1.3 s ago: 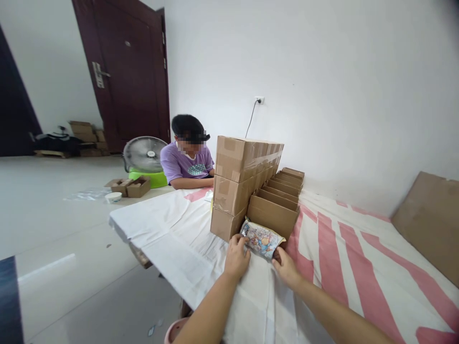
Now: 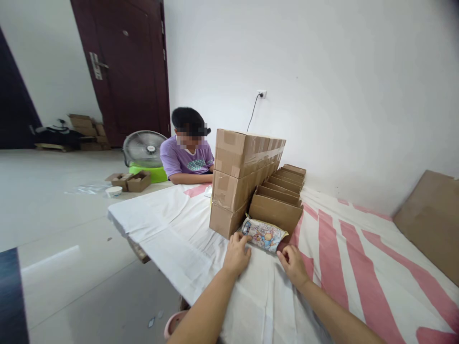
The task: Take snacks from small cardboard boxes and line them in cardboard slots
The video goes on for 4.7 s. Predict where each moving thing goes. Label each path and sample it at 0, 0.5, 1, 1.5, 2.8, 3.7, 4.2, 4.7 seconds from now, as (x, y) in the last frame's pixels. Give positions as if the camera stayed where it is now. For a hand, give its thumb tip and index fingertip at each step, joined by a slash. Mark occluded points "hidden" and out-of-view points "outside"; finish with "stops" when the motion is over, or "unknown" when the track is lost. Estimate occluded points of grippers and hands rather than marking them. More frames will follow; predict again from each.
open cardboard slot box: (276, 210) (276, 210) (276, 210) (276, 210) (276, 210) (273, 210) (283, 216) (284, 219)
right hand: (279, 251)/(283, 258) (278, 255)/(276, 249) (276, 256)/(273, 249) (277, 256)/(276, 249) (299, 202)/(300, 195) (274, 205)/(276, 198) (297, 213)/(293, 211) (292, 219)/(293, 207)

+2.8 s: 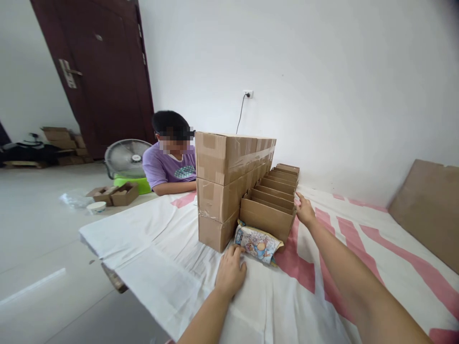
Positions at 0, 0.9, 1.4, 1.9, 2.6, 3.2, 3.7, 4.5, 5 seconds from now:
open cardboard slot box: (267, 216) (267, 217) (277, 222) (279, 225) (279, 222) (283, 221) stops
right hand: (294, 204)/(295, 196) (268, 210)/(269, 202) (292, 217)/(288, 215) (288, 224)/(288, 210) (288, 225)/(287, 208) (304, 186)/(303, 186) (289, 186)/(291, 186) (297, 183)/(298, 185) (245, 224)/(243, 213)

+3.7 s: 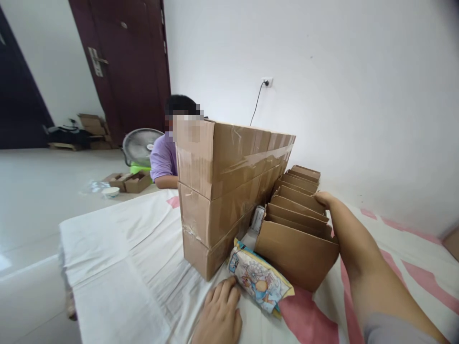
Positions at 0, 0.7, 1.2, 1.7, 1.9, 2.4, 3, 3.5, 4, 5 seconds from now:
small taped cardboard box: hidden (123, 281) (123, 281) (120, 316) outside hidden hidden hidden hidden hidden
right hand: (307, 196)/(309, 197) (319, 194)/(320, 196) (230, 285)/(233, 252) outside/(131, 296) outside unknown

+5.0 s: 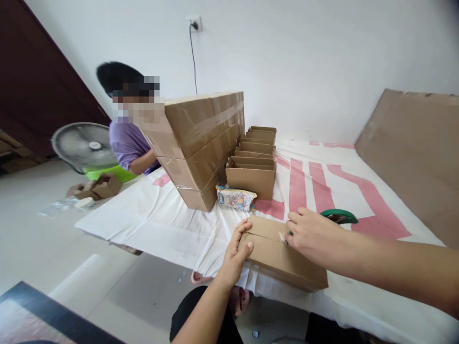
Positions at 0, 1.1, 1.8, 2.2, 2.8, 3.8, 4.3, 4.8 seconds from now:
small taped cardboard box: (283, 253) (284, 251) (285, 249) (287, 249) (299, 274) (292, 275) (301, 270) (311, 264)
green utility knife: (331, 218) hidden (360, 267) stops
left hand: (250, 241)/(250, 226) (250, 240)/(250, 225) (250, 239)/(248, 225) (251, 240)/(247, 222) (249, 285)/(254, 288) (263, 319)/(273, 307) (256, 298)/(272, 290) (282, 276)/(297, 283)
right hand: (296, 241)/(297, 243) (302, 234)/(288, 232) (355, 300)/(346, 303) (362, 306)/(357, 301) (345, 336)/(332, 282) unknown

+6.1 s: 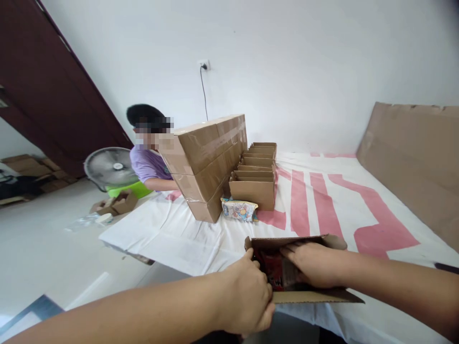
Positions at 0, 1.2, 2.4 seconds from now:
red snack packet: (281, 269) (285, 202) (244, 175)
left hand: (273, 312)/(260, 299) (269, 202)/(252, 173) (241, 175)/(237, 172)
right hand: (297, 278)/(281, 257) (287, 182)/(288, 189) (252, 177)/(255, 171)

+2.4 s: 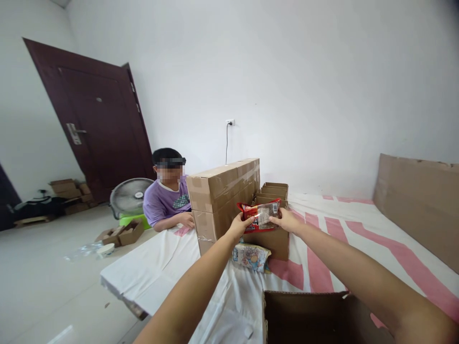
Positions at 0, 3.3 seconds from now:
small taped cardboard box: (319, 320) (259, 296)
red snack packet: (260, 216) outside
left hand: (258, 216)/(253, 212) outside/(229, 332)
right hand: (267, 219)/(270, 212) outside/(293, 323)

